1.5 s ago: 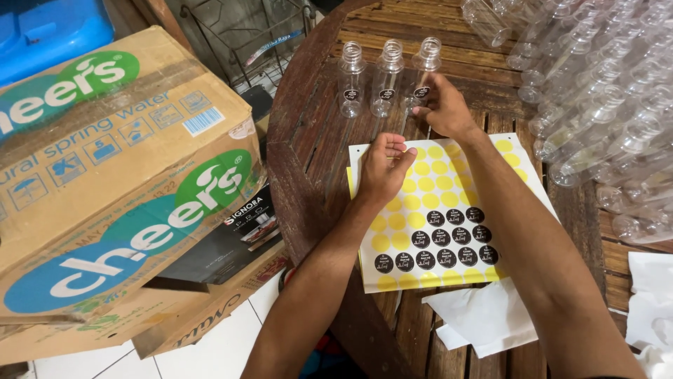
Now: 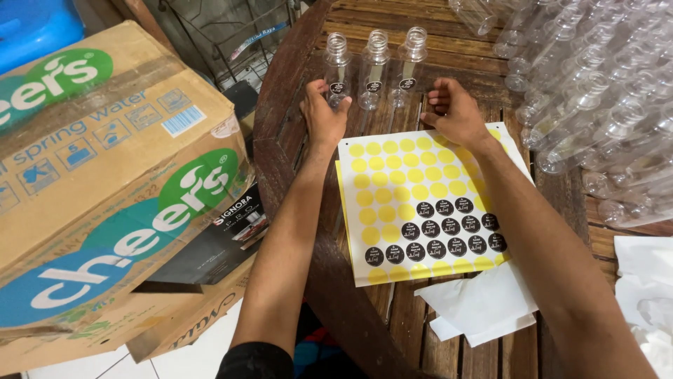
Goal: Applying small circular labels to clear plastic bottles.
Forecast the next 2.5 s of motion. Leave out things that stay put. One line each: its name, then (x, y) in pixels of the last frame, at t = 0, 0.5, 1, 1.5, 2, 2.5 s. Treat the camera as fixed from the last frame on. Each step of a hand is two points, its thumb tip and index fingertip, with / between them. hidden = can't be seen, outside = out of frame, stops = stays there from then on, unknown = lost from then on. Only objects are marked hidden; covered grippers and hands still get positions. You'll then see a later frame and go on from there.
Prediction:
clear plastic bottle with black label: (336, 73) (334, 73) (296, 58) (304, 57) stops
clear plastic bottle with black label: (373, 72) (373, 72) (373, 73) (337, 53) stops
left hand: (349, 102)/(324, 82) (343, 100)/(324, 85) (305, 85)/(289, 71) (313, 84)/(295, 70) stops
right hand: (421, 118)/(435, 89) (413, 108)/(430, 74) (379, 60)/(364, 50) (331, 37)/(324, 32) (336, 37)/(314, 21) (339, 40)/outside

